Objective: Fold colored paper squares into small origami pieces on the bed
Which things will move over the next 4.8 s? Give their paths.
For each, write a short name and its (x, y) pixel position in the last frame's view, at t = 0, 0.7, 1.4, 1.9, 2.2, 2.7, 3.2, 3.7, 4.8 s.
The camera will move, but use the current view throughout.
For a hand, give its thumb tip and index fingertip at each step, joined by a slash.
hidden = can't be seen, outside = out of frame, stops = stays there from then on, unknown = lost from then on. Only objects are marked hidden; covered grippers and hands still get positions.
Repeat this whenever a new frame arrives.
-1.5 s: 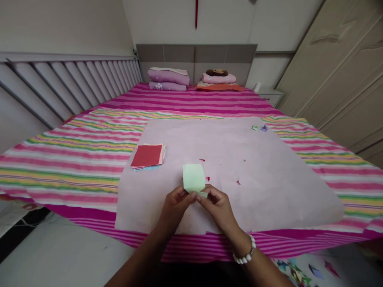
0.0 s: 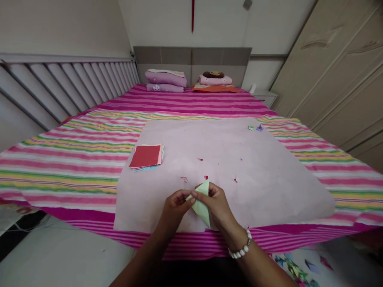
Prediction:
light green origami paper: (202, 201) (194, 193) (195, 199) (195, 199) (194, 199) (198, 199) (198, 198) (194, 194) (196, 184)
left hand: (197, 198)/(195, 195) (188, 192)/(186, 189) (191, 196)/(194, 193) (192, 195)/(198, 192) (192, 195)/(197, 192) (193, 196)/(193, 193) (193, 190)/(196, 186) (195, 197)/(196, 188) (188, 184)/(195, 186)
right hand: (193, 192)/(197, 188) (194, 195)/(198, 198) (199, 190)/(198, 190) (199, 191)/(198, 191) (198, 193)/(197, 190) (196, 198)/(197, 188) (196, 193)/(194, 190) (199, 193)/(194, 191) (203, 186)/(199, 185)

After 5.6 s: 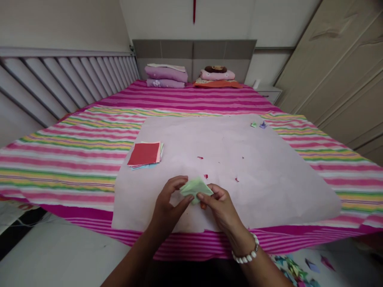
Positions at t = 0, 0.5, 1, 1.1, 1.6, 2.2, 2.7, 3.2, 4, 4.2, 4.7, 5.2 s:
light green origami paper: (196, 188) (196, 191) (197, 192) (195, 193) (193, 194) (196, 193) (195, 193) (196, 194) (191, 194) (191, 193) (195, 198) (197, 203)
left hand: (191, 196)/(188, 181) (188, 196)/(190, 185) (191, 200)/(197, 196) (190, 200)/(196, 196) (188, 199)/(196, 197) (189, 196)/(191, 192) (193, 198)/(193, 191) (193, 198)/(193, 194) (180, 184)/(188, 186) (193, 196)/(192, 184) (190, 195)/(192, 201) (193, 199)/(194, 205)
right hand: (197, 194)/(200, 195) (196, 197)/(198, 194) (197, 201)/(196, 198) (195, 201)/(196, 198) (202, 194)/(195, 193) (196, 194)/(201, 197) (196, 196)/(200, 184) (195, 196)/(197, 190) (200, 193)/(198, 194) (200, 192)/(198, 193) (202, 190)/(201, 199) (199, 193)/(200, 199)

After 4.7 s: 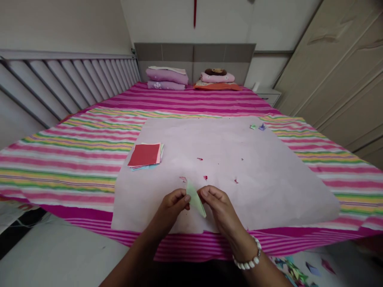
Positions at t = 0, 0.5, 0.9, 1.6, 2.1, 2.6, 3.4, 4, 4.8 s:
light green origami paper: (194, 199) (196, 204) (196, 204) (197, 197) (194, 194) (191, 193) (190, 193) (198, 191) (201, 197)
left hand: (190, 196)/(192, 201) (192, 200)/(193, 205) (192, 200)/(193, 206) (194, 195)/(191, 189) (194, 194)/(193, 185) (192, 196)/(192, 187) (189, 194)/(194, 187) (196, 191)/(193, 187) (194, 205)/(200, 202)
right hand: (201, 190)/(200, 199) (199, 194)/(200, 200) (198, 194)/(198, 202) (195, 196)/(197, 197) (199, 195)/(194, 195) (199, 198)/(190, 192) (198, 198)/(191, 196) (199, 193)/(194, 190) (202, 193)/(198, 189)

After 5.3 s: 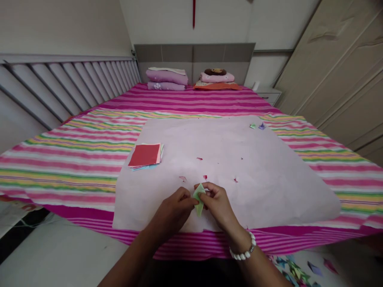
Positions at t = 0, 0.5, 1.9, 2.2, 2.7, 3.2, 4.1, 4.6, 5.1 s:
light green origami paper: (199, 198) (192, 193) (191, 195) (195, 191) (194, 193) stops
left hand: (190, 204)/(199, 205) (192, 200)/(193, 202) (190, 187)/(189, 200) (192, 191)/(186, 181) (193, 197)/(191, 193) (195, 198)/(193, 195) (195, 198)/(193, 197) (193, 198)/(193, 193) (192, 195)/(195, 196)
right hand: (198, 193)/(195, 190) (198, 189)/(190, 188) (187, 202)/(191, 214) (192, 199)/(196, 210) (197, 200)/(197, 184) (199, 199)/(198, 188) (200, 196)/(197, 196) (196, 197)/(198, 192) (198, 195)/(194, 196)

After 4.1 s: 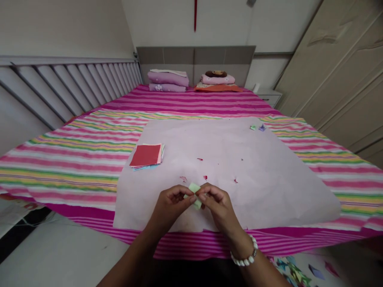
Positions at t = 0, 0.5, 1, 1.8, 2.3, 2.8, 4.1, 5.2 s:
right hand: (200, 195)/(197, 196) (197, 196)/(198, 192) (198, 194)/(194, 195) (200, 190)/(201, 194) (198, 193)/(200, 198) (200, 191)/(196, 194) (200, 188)/(198, 190) (192, 200)/(193, 206)

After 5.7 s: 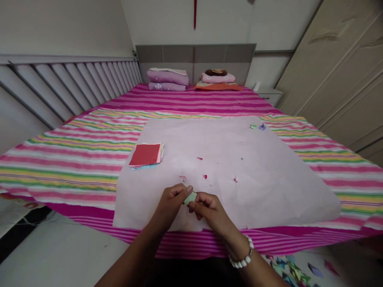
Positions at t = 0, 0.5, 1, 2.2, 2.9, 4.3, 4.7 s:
light green origami paper: (190, 197) (195, 191) (195, 190) (195, 195) (195, 193) (193, 195) (192, 194)
left hand: (194, 188)/(189, 203) (193, 190)/(190, 197) (192, 193)/(185, 192) (193, 195)/(194, 197) (196, 195)/(190, 193) (194, 196)/(194, 197) (193, 195)/(190, 197)
right hand: (188, 202)/(193, 211) (193, 196)/(196, 205) (195, 197)/(197, 196) (200, 197)/(200, 195) (196, 197)/(201, 188) (198, 195)/(197, 200) (196, 195)/(198, 198)

